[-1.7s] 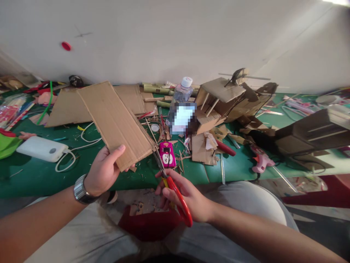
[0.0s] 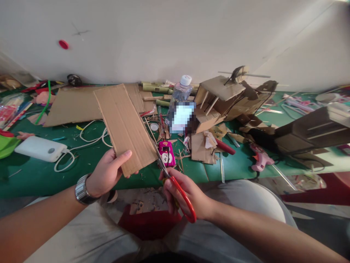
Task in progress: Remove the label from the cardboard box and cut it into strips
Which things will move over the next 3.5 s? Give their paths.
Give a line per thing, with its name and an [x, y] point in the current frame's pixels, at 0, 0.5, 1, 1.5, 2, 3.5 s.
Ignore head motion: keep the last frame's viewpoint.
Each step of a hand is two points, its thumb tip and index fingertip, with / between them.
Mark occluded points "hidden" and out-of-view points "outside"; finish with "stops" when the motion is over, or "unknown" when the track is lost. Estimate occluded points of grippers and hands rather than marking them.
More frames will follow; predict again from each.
rectangular brown cardboard piece: [125, 129] [126, 129] [130, 132] [131, 134] [132, 134] hidden
red-handled scissors: [172, 182] [171, 180] [173, 181] [174, 182] [174, 182] [178, 185]
left hand: [136, 151]/[134, 149] [136, 151]/[135, 148] [139, 157]/[141, 151] [140, 160]/[143, 155] [140, 160]/[144, 154] unknown

